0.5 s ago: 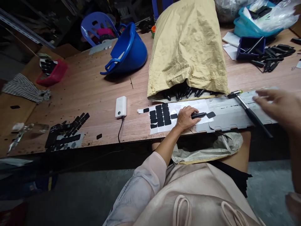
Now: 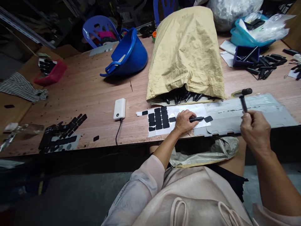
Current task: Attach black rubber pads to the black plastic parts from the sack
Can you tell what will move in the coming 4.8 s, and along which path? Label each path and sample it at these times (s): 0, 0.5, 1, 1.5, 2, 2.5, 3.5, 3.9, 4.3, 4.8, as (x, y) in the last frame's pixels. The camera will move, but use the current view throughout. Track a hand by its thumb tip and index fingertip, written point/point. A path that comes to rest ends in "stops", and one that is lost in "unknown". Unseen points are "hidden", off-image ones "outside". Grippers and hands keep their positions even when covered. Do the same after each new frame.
small hammer with black grip: (248, 117) (218, 133) (216, 137) (226, 129) (244, 111) stops
black plastic part: (196, 119) (195, 118) (193, 119) (195, 118) (195, 119) (201, 129) hidden hidden hidden hidden
left hand: (196, 121)/(195, 118) (196, 121)/(196, 118) (195, 120)/(196, 118) (195, 120)/(195, 118) (195, 121)/(195, 119) (202, 133)/(201, 130) (204, 115)/(203, 113) (200, 98)/(199, 98) (192, 115)/(192, 114) (194, 122)/(194, 118)
right hand: (241, 115)/(239, 111) (211, 130)/(208, 120) (211, 132)/(206, 123) (222, 126)/(220, 117) (239, 105)/(237, 103) (236, 105)/(236, 102) stops

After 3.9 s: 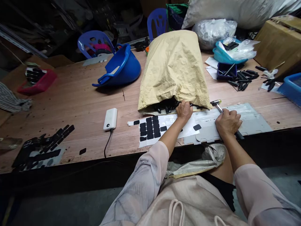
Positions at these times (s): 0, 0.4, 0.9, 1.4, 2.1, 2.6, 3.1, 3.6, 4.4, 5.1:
small hammer with black grip: (228, 120) (228, 120) (229, 119) (203, 143) (203, 144) (232, 129) (227, 121) stops
black plastic part: hidden (184, 122) (184, 127) (184, 127) (185, 127) (185, 127) (185, 127) (194, 148) hidden hidden
left hand: (190, 107)/(190, 107) (183, 123)/(183, 122) (185, 130)/(185, 127) (186, 129)/(186, 127) (186, 129)/(186, 127) (186, 129)/(186, 127) (185, 130)/(185, 127) (195, 149)/(194, 146) (179, 157)/(181, 154) (168, 107)/(166, 108)
right hand: (221, 114)/(222, 112) (221, 115)/(222, 111) (221, 113)/(222, 111) (199, 137)/(195, 130) (198, 138)/(195, 129) (222, 121)/(222, 116) (219, 114)/(219, 111) stops

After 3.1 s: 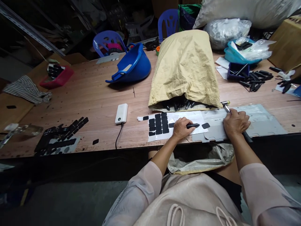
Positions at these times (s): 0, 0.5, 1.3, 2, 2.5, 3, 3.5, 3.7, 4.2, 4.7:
small hammer with black grip: (237, 122) (237, 122) (236, 122) (235, 123) (237, 122) (236, 122) (226, 133) (215, 143) (217, 143) (233, 132)
black plastic part: (192, 126) (202, 146) hidden hidden hidden hidden hidden hidden hidden hidden
left hand: (193, 128)/(193, 125) (203, 147)/(202, 144) (185, 155)/(186, 152) (176, 105)/(175, 106) (191, 126)/(191, 124) (196, 129)/(194, 125) stops
right hand: (228, 114)/(229, 111) (227, 114)/(229, 111) (227, 113)/(229, 111) (228, 113)/(229, 112) (228, 113)/(229, 112) (227, 113)/(229, 111) (221, 126)/(217, 122) (209, 134)/(205, 131) (209, 136)/(206, 129) (227, 125)/(226, 120)

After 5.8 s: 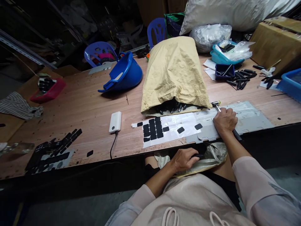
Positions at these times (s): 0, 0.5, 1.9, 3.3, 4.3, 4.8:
small hammer with black grip: (227, 121) (227, 121) (227, 121) (210, 140) (229, 124) (229, 123)
black plastic part: hidden hidden (189, 126) (188, 127) (189, 127) (196, 157)
right hand: (219, 112)/(220, 111) (219, 112)/(220, 111) (219, 112)/(220, 111) (203, 134)/(198, 127) (219, 113)/(220, 112) (219, 115)/(220, 112)

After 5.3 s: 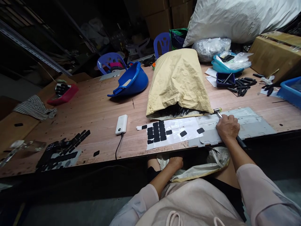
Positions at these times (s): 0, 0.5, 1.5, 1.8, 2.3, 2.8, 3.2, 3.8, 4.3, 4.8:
small hammer with black grip: (230, 129) (230, 129) (230, 129) (229, 129) (230, 129) (215, 142) (208, 148) (211, 148) (237, 135) (232, 131)
black plastic part: hidden hidden (189, 131) (191, 131) (191, 132) (191, 132) (189, 132) (190, 132) (192, 132) (193, 136)
left hand: (182, 163)/(186, 160) (170, 115)/(170, 118) (186, 134)/(187, 132) (192, 134)/(191, 131) (191, 134)/(191, 130) (191, 134)/(191, 131) (190, 135)/(191, 132) (190, 134)/(191, 133) (192, 135)/(191, 133) (195, 139)/(194, 138)
right hand: (221, 119)/(222, 117) (220, 119)/(222, 118) (220, 118)/(221, 118) (220, 119)/(221, 118) (221, 118)/(222, 118) (209, 134)/(206, 130) (200, 141)/(197, 137) (203, 140)/(200, 137) (225, 124)/(225, 122) (222, 120)/(223, 119)

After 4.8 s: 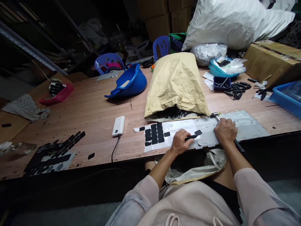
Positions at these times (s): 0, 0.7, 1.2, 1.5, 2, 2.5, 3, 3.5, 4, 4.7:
small hammer with black grip: (229, 132) (229, 132) (229, 132) (229, 132) (228, 132) (229, 131) (208, 145) (210, 148) (217, 140) (228, 131)
left hand: (193, 141)/(192, 139) (189, 168)/(189, 167) (158, 114)/(158, 114) (159, 116)/(158, 117) (186, 134)/(189, 131) (189, 135)/(189, 132) stops
right hand: (219, 122)/(220, 121) (219, 123)/(221, 121) (219, 122)/(220, 121) (219, 122)/(220, 121) (219, 122)/(220, 121) (220, 121)/(220, 121) (201, 137)/(198, 133) (199, 139)/(196, 134) (210, 132)/(208, 128) (217, 121)/(218, 120)

